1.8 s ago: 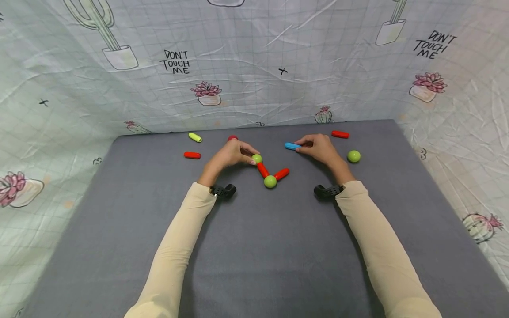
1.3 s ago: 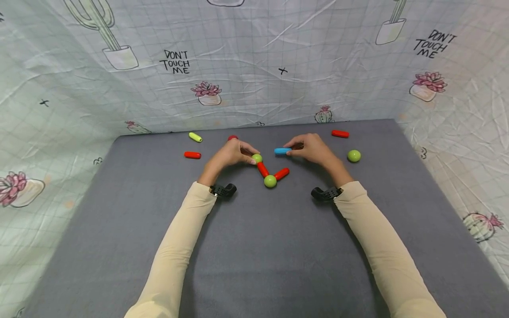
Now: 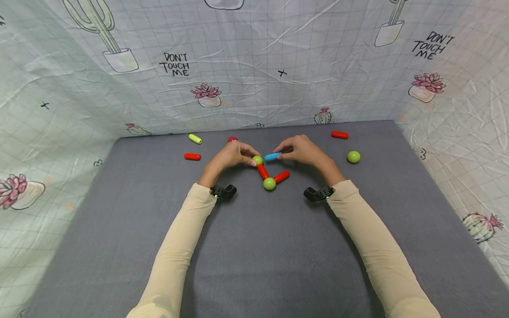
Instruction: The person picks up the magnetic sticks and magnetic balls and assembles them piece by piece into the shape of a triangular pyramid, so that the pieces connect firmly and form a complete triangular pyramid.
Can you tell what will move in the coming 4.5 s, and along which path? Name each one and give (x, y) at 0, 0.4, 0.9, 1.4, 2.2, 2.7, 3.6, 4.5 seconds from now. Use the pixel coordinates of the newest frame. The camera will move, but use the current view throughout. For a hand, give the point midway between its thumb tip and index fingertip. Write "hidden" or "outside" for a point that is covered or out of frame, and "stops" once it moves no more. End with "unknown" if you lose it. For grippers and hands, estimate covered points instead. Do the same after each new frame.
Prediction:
green magnetic ball: (270, 184) (270, 184) (270, 184) (270, 184) (272, 183) (279, 178) (290, 172) (291, 168)
red magnetic stick: (263, 172) (263, 172) (263, 172) (263, 172) (264, 171) (268, 170) (276, 172) (278, 170)
red magnetic stick: (282, 177) (282, 177) (282, 177) (282, 177) (284, 175) (286, 170) (287, 161) (282, 159)
left hand: (256, 161) (256, 161) (256, 160) (256, 161) (257, 161) (258, 162) (261, 169) (263, 171)
right hand: (275, 156) (274, 155) (272, 156) (272, 156) (273, 161) (285, 164) (288, 172) (288, 168)

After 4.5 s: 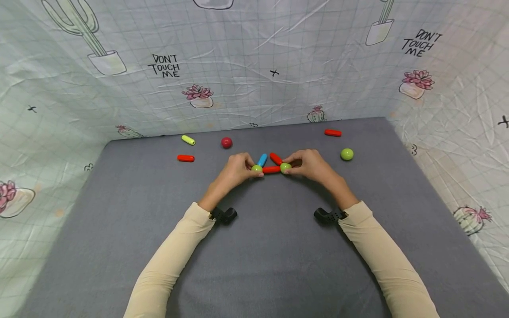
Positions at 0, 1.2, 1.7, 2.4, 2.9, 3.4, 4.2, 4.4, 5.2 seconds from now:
red magnetic ball: (227, 142) (227, 143) (229, 142) (246, 144) (257, 146) (259, 148) (266, 150) stops
left hand: (257, 171) (228, 141) (229, 141) (246, 142) (256, 144) (258, 145) (265, 146) (265, 147) (268, 149)

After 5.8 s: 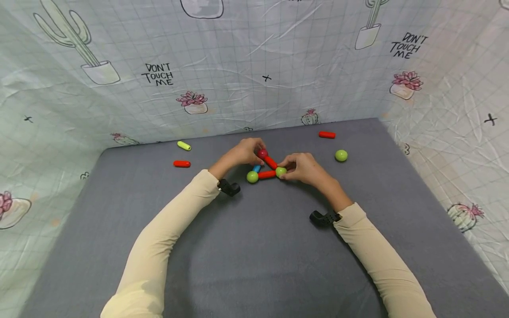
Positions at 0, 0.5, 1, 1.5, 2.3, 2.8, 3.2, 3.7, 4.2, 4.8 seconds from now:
left hand: (263, 156) (263, 154) (261, 153) (262, 153) (253, 163) (252, 178) (252, 178) (241, 176) (186, 161) (182, 162)

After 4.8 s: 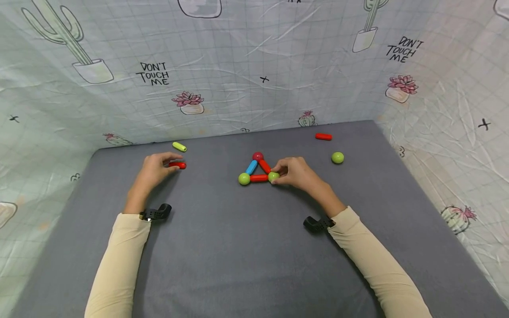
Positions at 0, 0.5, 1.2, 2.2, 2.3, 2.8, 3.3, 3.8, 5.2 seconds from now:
red magnetic stick: (178, 165) (179, 164) (180, 164) (199, 153) (203, 152) (223, 148) (240, 151) (255, 149) (260, 153)
left hand: (177, 163) (179, 165) (180, 164) (199, 154) (203, 152) (224, 149) (240, 151) (254, 148) (259, 152)

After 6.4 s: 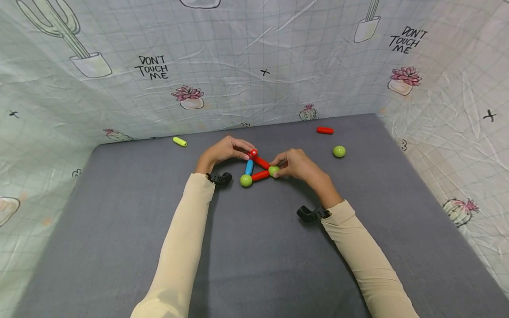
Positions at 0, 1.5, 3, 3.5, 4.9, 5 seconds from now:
green magnetic ball: (246, 180) (256, 180) stops
red magnetic stick: (324, 131) (324, 131) (324, 130) (319, 135) (292, 141) (290, 142)
right hand: (271, 172) (274, 163) (320, 131) (316, 135) (289, 141) (288, 141)

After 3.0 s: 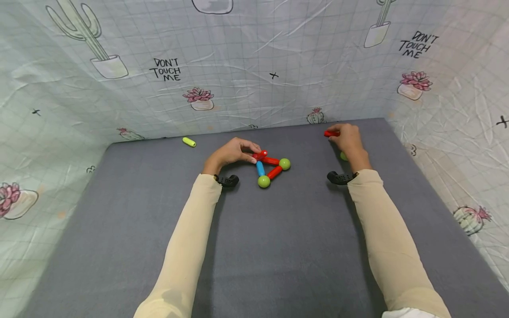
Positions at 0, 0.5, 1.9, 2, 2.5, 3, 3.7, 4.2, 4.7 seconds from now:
red magnetic stick: (332, 133) (326, 138) (299, 143) (298, 144) (293, 147) (289, 151) (283, 153) (281, 153) (279, 155)
right hand: (328, 134) (324, 138) (296, 143) (296, 144) (291, 148) (286, 151) (280, 153) (279, 154) (276, 155)

